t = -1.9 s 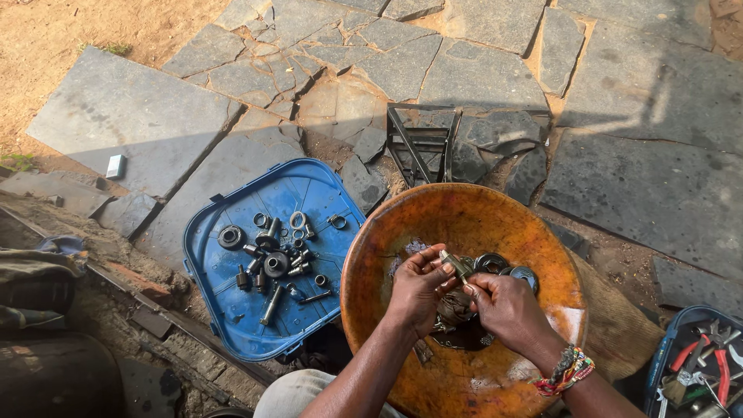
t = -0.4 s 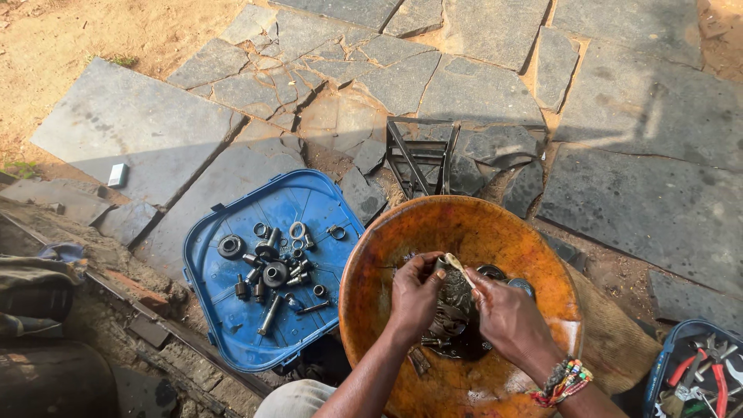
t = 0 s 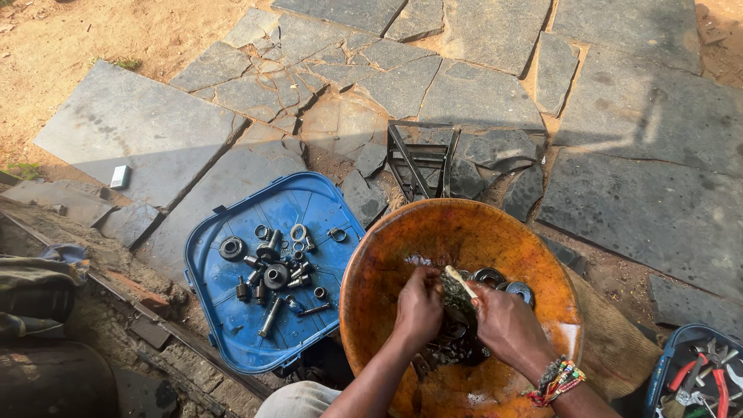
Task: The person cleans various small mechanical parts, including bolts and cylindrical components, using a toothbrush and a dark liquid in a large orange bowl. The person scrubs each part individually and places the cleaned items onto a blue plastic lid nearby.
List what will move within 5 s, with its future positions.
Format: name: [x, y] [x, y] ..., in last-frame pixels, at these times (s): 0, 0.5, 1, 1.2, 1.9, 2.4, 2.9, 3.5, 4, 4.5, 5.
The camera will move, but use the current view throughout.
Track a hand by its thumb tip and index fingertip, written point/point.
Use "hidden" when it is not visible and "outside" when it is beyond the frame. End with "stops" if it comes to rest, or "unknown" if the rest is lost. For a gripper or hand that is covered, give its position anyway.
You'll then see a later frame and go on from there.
cream toothbrush: [467, 288] [475, 297] [461, 295] [466, 281] [472, 313] [471, 310] [467, 316] [467, 316] [471, 314] [474, 319] [467, 288]
dirty brown rag: [455, 325] [455, 325] [449, 332] [448, 301] [477, 276] [440, 280] [463, 277] [486, 289] [487, 286] [503, 284] [481, 311]
small steel sleeve: hidden hidden hidden hidden [442, 280] [456, 294] [464, 291] [444, 276] [459, 276] [455, 287] [340, 240]
left hand: [440, 290]/[440, 277] [431, 330]/[431, 312] [425, 328]/[421, 320] [431, 311]/[428, 302] [445, 292]/[440, 272] [471, 312]/[468, 291] [473, 303]/[472, 282] [454, 288]/[453, 269] [456, 285]/[452, 263] [450, 292]/[448, 274] [343, 256]/[331, 241]
right hand: [483, 305]/[470, 287] [490, 313]/[487, 303] [465, 317]/[461, 314] [470, 310]/[460, 293] [485, 266]/[483, 258] [461, 263]/[460, 269] [508, 242]/[504, 251] [485, 277]/[480, 273] [473, 296]/[467, 273] [479, 280]/[485, 257] [467, 318]/[472, 305]

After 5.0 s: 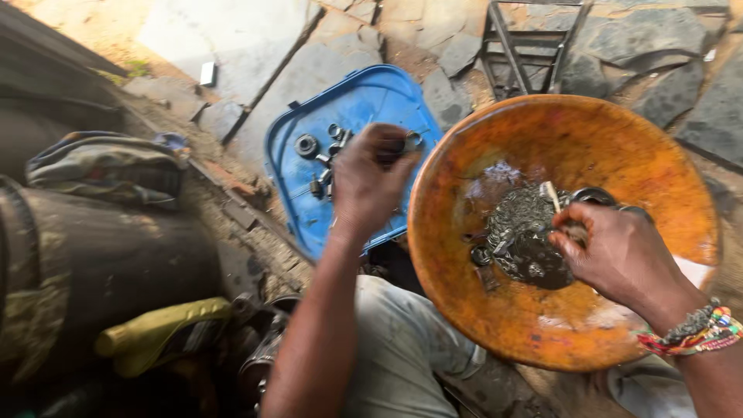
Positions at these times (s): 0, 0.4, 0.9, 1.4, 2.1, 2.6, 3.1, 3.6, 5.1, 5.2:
cream toothbrush: [557, 209] [552, 215] [555, 231] [548, 245] [541, 272] [514, 233] [545, 242] [548, 200] [519, 231] [542, 211]
dirty brown rag: [575, 235] hidden hidden hidden hidden hidden [552, 250] stops
small steel sleeve: [412, 142] [308, 202] [316, 202] [328, 202] stops
small steel sleeve: hidden hidden hidden hidden hidden [497, 174] [491, 159] [507, 177] hidden hidden
left hand: [414, 160]/[401, 143] [309, 204]/[302, 196] [321, 189]/[313, 179] [544, 213]/[540, 206] [539, 239]/[546, 218] [519, 170]/[516, 167] [484, 153]/[484, 147] [508, 164]/[509, 163] [451, 156]/[515, 167] [455, 153]/[524, 166]
right hand: [551, 241]/[559, 228] [557, 274]/[565, 254] [582, 262]/[574, 256] [557, 265]/[560, 256] [561, 230]/[568, 226] [523, 264]/[539, 257] [563, 247]/[553, 253] [565, 229]/[549, 197] [557, 263]/[530, 237] [559, 251]/[535, 226]

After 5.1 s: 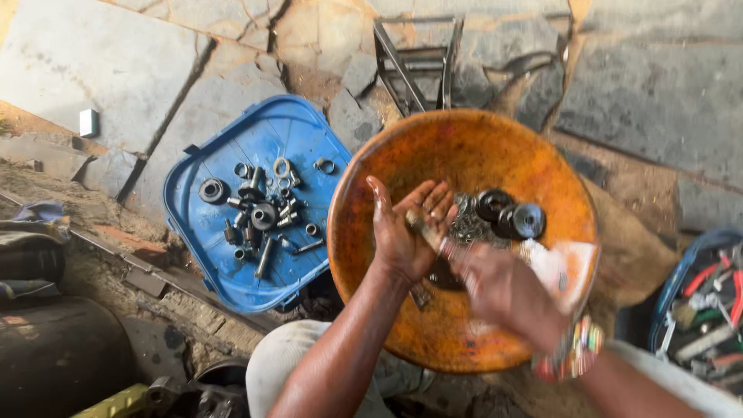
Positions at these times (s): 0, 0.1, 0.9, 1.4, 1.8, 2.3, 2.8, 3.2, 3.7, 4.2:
cream toothbrush: [447, 247] [464, 225] [467, 226] [479, 227] [480, 229] [478, 241] [467, 238] [481, 221] [462, 235] [461, 238]
small steel sleeve: hidden hidden [449, 204] [447, 207] [458, 199] [455, 204] [447, 211] [453, 200] [452, 210] [452, 219]
left hand: [367, 188]/[433, 186] [369, 186]/[439, 185] [445, 203]/[454, 178] [433, 191]/[450, 185] [455, 206]/[457, 179] [449, 207]/[457, 183] [455, 210]/[450, 192] [417, 188]/[447, 187] [400, 182]/[453, 188] [449, 209]/[451, 202]
right hand: [485, 273]/[458, 252] [484, 262]/[460, 240] [479, 253]/[465, 218] [492, 259]/[488, 255] [494, 249]/[478, 211] [484, 250]/[467, 223] [475, 258]/[458, 232] [491, 247]/[473, 219] [491, 259]/[473, 241] [495, 261]/[468, 246]

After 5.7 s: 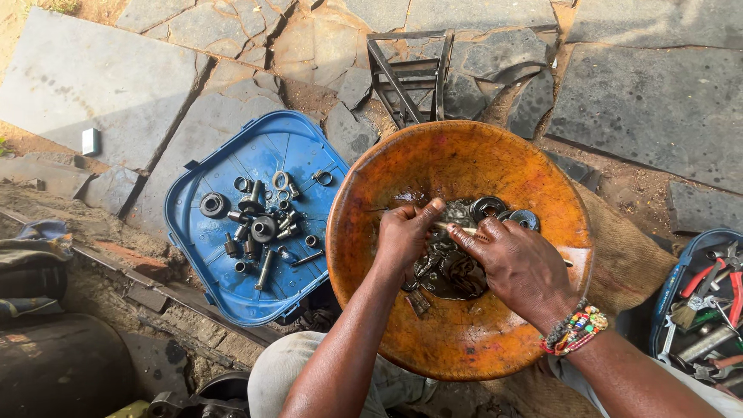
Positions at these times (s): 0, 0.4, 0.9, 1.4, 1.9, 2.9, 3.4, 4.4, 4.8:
cream toothbrush: [467, 232] [480, 265] [468, 253] [466, 231] [504, 254] [460, 231] [472, 242] [505, 246] [523, 223]
small steel sleeve: [435, 224] [439, 225] [428, 202] [439, 222] [448, 212] [438, 220] [442, 220] [450, 221] [460, 218]
left hand: [439, 202]/[429, 226] [441, 215]/[445, 206] [422, 197]/[424, 193] [440, 204]/[438, 220] [442, 214]/[444, 198] [439, 209]/[438, 217] [432, 200]/[428, 192] [453, 232]/[453, 198] [452, 209]/[463, 201]
right hand: [493, 256]/[452, 228] [477, 256]/[456, 233] [491, 261]/[476, 252] [490, 251]/[456, 224] [494, 232]/[464, 225] [491, 256]/[457, 228] [486, 261]/[466, 239] [525, 261]/[519, 252] [526, 235]/[531, 220]

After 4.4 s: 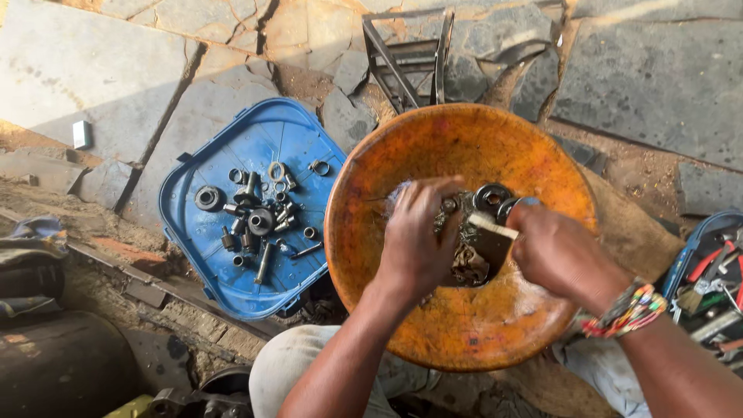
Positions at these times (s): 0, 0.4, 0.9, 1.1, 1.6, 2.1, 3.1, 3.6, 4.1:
cream toothbrush: [505, 231] [516, 211] [465, 221] [446, 232] [546, 200] [565, 172] outside [582, 214] [483, 228]
dirty brown rag: [469, 264] [469, 264] [469, 264] [469, 264] [469, 264] [469, 264] [469, 264] [469, 264] [449, 258]
small steel sleeve: [449, 206] [460, 202] [443, 209] [436, 211] [270, 224] [288, 244] hidden hidden hidden
round bluish metal disc with center hole: [526, 208] [526, 208] [526, 208] [526, 208] [526, 208] [526, 208] [518, 218] [441, 218] [426, 202]
left hand: [453, 217]/[452, 182] [451, 193]/[463, 185] [449, 210]/[440, 196] [454, 224]/[439, 203] [294, 253]/[285, 231] [284, 252]/[284, 237] [498, 226]/[514, 195] [430, 195]/[442, 191] [403, 185]/[418, 178]
right hand: [525, 245]/[520, 236] [526, 219]/[531, 204] [499, 208]/[507, 192] [485, 195]/[493, 182] [519, 172]/[527, 173] [543, 166]/[550, 171] [573, 180]/[574, 162] [528, 214]/[537, 199] [460, 260]/[445, 245]

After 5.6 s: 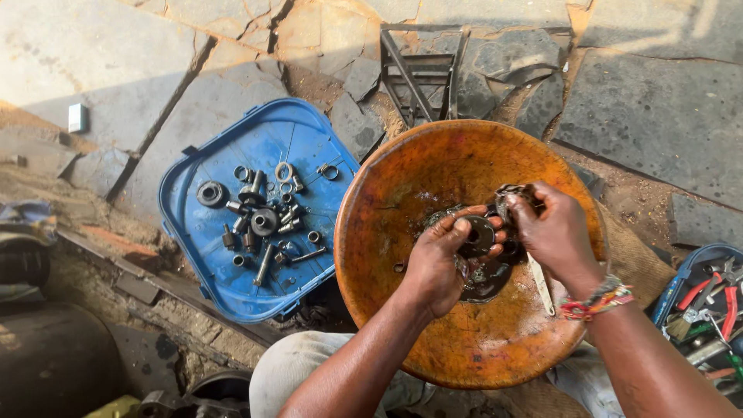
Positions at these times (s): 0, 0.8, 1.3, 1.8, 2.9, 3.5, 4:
cream toothbrush: [537, 273] [537, 273] [547, 246] [482, 249] [487, 216] [488, 235] [488, 239]
dirty brown rag: [517, 203] [500, 239] [467, 292] stops
round bluish metal disc with center hole: [474, 236] [442, 225] [453, 222] [434, 206] [458, 223] [450, 219] [441, 215]
left hand: [459, 218]/[480, 214] [427, 202]/[449, 201] [446, 192]/[446, 205] [402, 178]/[439, 175] [395, 193]/[466, 198] [389, 189]/[459, 189] [378, 184]/[447, 187]
right hand: [510, 203]/[514, 202] [490, 240]/[500, 236] [532, 244]/[539, 221] [502, 259]/[479, 235] [481, 245]/[458, 216] [483, 258]/[462, 225] [486, 257]/[462, 230]

